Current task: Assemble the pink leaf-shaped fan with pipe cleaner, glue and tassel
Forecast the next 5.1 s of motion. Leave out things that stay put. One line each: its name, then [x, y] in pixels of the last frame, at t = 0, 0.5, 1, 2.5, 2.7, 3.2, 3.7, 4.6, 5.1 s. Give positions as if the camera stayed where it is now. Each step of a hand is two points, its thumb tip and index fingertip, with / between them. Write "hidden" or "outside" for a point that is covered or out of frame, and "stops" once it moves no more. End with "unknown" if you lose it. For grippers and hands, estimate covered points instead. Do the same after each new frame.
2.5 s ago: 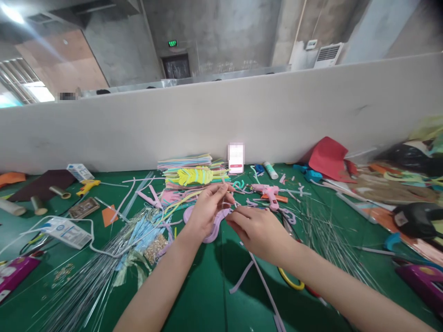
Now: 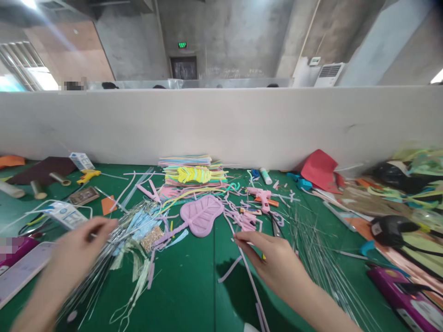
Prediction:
thin pale string: [233, 239] [223, 201] [233, 184] [258, 186] [254, 183] [252, 184] stops
right hand: [243, 240]/[233, 239] [228, 203]/[225, 201] [238, 189]/[235, 192] [258, 190]/[252, 189] [256, 191]/[252, 191] [254, 192]/[251, 192] [253, 189]/[247, 190] [246, 192]/[246, 191] [251, 187]/[250, 189]

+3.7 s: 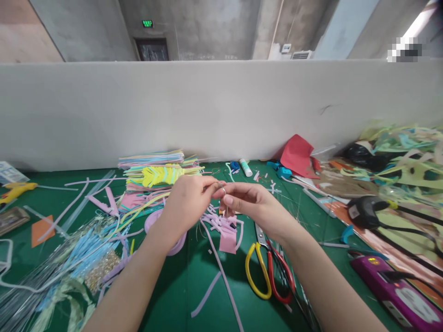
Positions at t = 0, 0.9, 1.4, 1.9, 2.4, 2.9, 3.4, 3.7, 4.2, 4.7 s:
thin pale string: [221, 188] [216, 187] [216, 188] [217, 191] [216, 190] [224, 185] [238, 186] [244, 184] [215, 190] [194, 193]
left hand: [218, 185]/[219, 198] [210, 183]/[211, 185] [217, 180]/[215, 190] [219, 180]/[206, 200] [217, 181]/[203, 199] [228, 188]/[225, 207] [226, 202]/[225, 216] [230, 190]/[227, 203] [204, 189]/[197, 203] [195, 200]/[186, 212]
right hand: [220, 199]/[214, 199] [212, 204]/[214, 199] [214, 200]/[216, 200] [212, 203]/[204, 198] [215, 197]/[209, 203] [235, 182]/[226, 182] [248, 172]/[238, 174] [254, 170]/[244, 173] [231, 187]/[229, 184] [201, 198]/[197, 205]

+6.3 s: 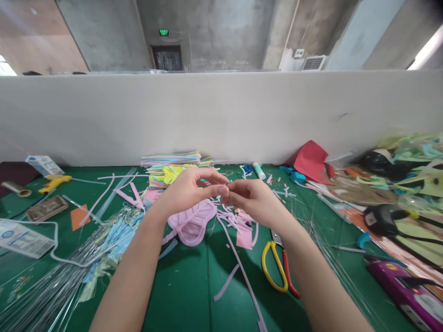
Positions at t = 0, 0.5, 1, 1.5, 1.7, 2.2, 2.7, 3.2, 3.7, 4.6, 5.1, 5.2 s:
thin pale string: [226, 189] [226, 194] [221, 210] [222, 234] [215, 265] [199, 297] [204, 255] [195, 281] [209, 262] [208, 245] hidden hidden
left hand: [230, 190]/[229, 186] [216, 213]/[215, 191] [187, 226]/[188, 209] [213, 268]/[216, 247] [211, 277]/[214, 251] [211, 255]/[208, 259] [207, 246]/[204, 251] [199, 244]/[196, 253] [195, 246]/[193, 251] [205, 253]/[209, 229] stops
right hand: [223, 194]/[222, 201] [227, 192]/[228, 198] [225, 192]/[227, 199] [224, 198]/[226, 206] [209, 217]/[215, 225] [204, 239]/[205, 245] [206, 240]/[210, 248] [213, 236]/[221, 245] [228, 235]/[230, 241] [220, 237]/[215, 225] stops

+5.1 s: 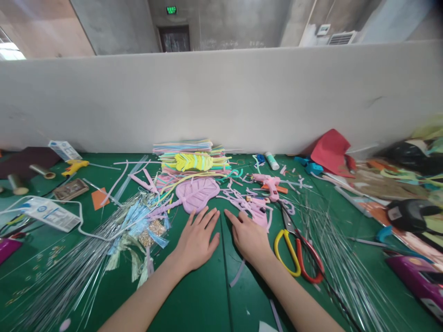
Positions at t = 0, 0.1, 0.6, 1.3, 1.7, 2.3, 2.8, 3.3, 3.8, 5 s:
thin pale string: hidden hidden hidden hidden hidden hidden [222, 233] [231, 242] [245, 256] hidden
dark green floral wire: [226, 272] [226, 272] [226, 272] [226, 272] [226, 272] [226, 272] [226, 272] [229, 289] [243, 269] [236, 236]
long lilac pipe cleaner: [266, 272] [266, 272] [266, 272] [266, 272] [266, 272] [266, 272] [266, 272] [266, 272] [286, 280] hidden
left hand: [220, 233]/[221, 213] [219, 233]/[220, 213] [221, 240]/[226, 228] [222, 241]/[225, 226] [224, 244]/[225, 225] [225, 244]/[224, 225] [220, 222]/[217, 209] [208, 208]/[213, 206] [241, 242]/[234, 247] [235, 231]/[231, 239]
right hand: [234, 224]/[226, 210] [234, 224]/[226, 210] [233, 218]/[223, 209] [228, 220]/[222, 214] [231, 223]/[222, 214] [228, 221]/[224, 215] [234, 224]/[230, 223] [222, 232]/[221, 235] [237, 206]/[240, 214] [232, 218]/[233, 226]

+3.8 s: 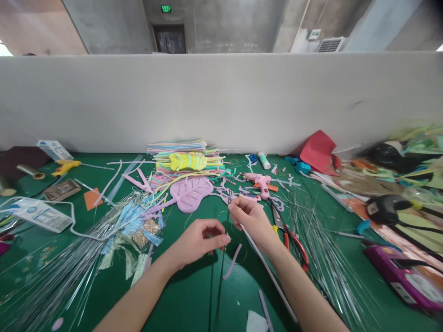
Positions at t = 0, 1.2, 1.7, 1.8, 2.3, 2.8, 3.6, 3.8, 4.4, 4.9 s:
thin pale string: [234, 250] hidden hidden hidden hidden hidden hidden hidden hidden [222, 212]
dark green floral wire: [224, 254] [218, 235] [210, 229] [210, 227] [212, 220] [208, 219] [210, 225] [209, 226] [210, 228] [209, 222]
dark green floral wire: hidden hidden hidden hidden [224, 250] [209, 209] [180, 251] [181, 229] [187, 217] [202, 206]
long lilac pipe cleaner: [267, 267] hidden [231, 209] stops
left hand: [231, 237]/[225, 243] [225, 227]/[222, 235] [214, 215]/[211, 221] [213, 213]/[209, 221] [211, 212]/[208, 219] [210, 208]/[204, 215] [210, 209]/[205, 218] [210, 208]/[205, 218] [210, 209]/[206, 219] [213, 211]/[209, 218]
right hand: [228, 204]/[231, 212] [223, 215]/[224, 223] [216, 226]/[217, 234] [217, 223]/[219, 232] [217, 221]/[219, 229] [224, 222]/[214, 206] [220, 227]/[215, 226] [219, 228]/[215, 228] [215, 228]/[212, 231] [222, 219]/[219, 228]

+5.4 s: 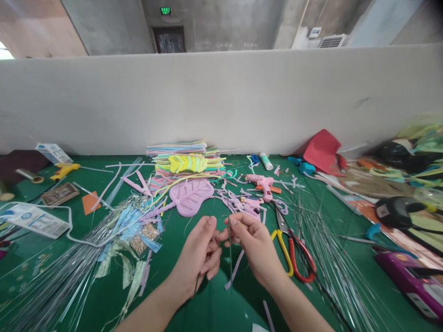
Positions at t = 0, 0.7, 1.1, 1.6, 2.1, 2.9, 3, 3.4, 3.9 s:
thin pale string: [223, 224] [225, 227] [221, 251] [224, 238] [226, 229] [223, 232] stops
dark green floral wire: [199, 267] [200, 237] [197, 239] [193, 241] [193, 240] [199, 246] [200, 246] [203, 246] [203, 246]
dark green floral wire: [230, 247] [239, 270] [224, 286] hidden hidden hidden hidden [212, 271] [211, 270]
left hand: [217, 216]/[216, 234] [228, 229]/[220, 239] [209, 212]/[213, 226] [201, 212]/[207, 220] [205, 213]/[209, 223] [223, 228]/[208, 235] [224, 229]/[208, 235] [228, 233]/[213, 239] [229, 234]/[217, 239]
right hand: [229, 217]/[226, 226] [228, 221]/[226, 227] [223, 221]/[222, 222] [218, 239]/[218, 241] [229, 238]/[232, 242] [221, 225]/[221, 227] [220, 226]/[221, 227] [222, 230]/[223, 231] [224, 232]/[226, 233]

